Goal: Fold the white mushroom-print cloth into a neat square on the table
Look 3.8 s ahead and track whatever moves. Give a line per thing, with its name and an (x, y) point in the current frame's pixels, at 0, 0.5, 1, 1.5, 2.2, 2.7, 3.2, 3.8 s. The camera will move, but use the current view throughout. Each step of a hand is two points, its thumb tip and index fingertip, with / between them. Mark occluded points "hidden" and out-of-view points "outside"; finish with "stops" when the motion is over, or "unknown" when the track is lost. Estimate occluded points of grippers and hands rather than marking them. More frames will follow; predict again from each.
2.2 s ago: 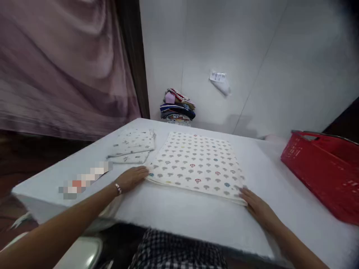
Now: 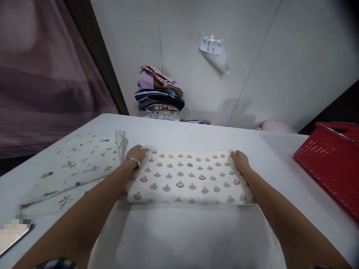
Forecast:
right hand: (234, 153)/(233, 156) (231, 153)/(233, 153) (233, 155)/(233, 155) (222, 154)/(221, 148) (201, 165)/(201, 155) (241, 167)/(242, 160) (252, 186)/(249, 182) (231, 191)/(230, 175)

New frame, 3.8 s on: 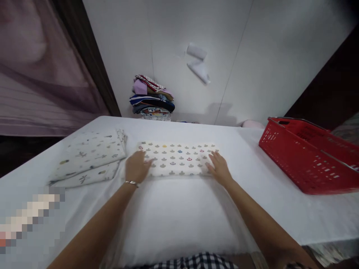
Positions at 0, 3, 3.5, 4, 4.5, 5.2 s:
white mushroom-print cloth: (177, 159) (204, 166) (206, 166) (206, 172) (206, 167) (205, 166)
left hand: (150, 160)/(145, 154) (180, 169)/(174, 173) (177, 174)/(173, 171) (177, 179)/(173, 177) (174, 179)/(174, 181) (172, 178)/(174, 179)

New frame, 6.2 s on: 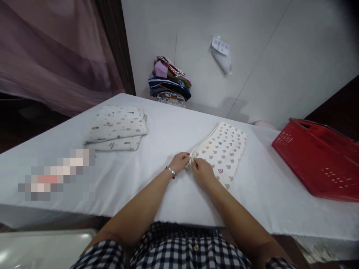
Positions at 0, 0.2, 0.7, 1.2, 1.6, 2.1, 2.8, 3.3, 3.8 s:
white mushroom-print cloth: (222, 152) (222, 152) (222, 152) (222, 152) (221, 151) (220, 151) (222, 155) (218, 159) (217, 161)
left hand: (190, 158)/(190, 161) (191, 156)/(190, 162) (192, 160)/(189, 164) (190, 157)/(189, 164) (190, 158)/(188, 164) (194, 159)/(189, 165) (194, 164)/(191, 170) (193, 164)/(190, 166) (193, 165)/(190, 166)
right hand: (193, 163)/(194, 166) (189, 163)/(193, 166) (196, 160)/(197, 168) (192, 163)/(192, 165) (190, 170)/(192, 168) (217, 189)/(214, 179) (226, 196)/(220, 190) (216, 146)/(210, 144) (212, 141)/(209, 143)

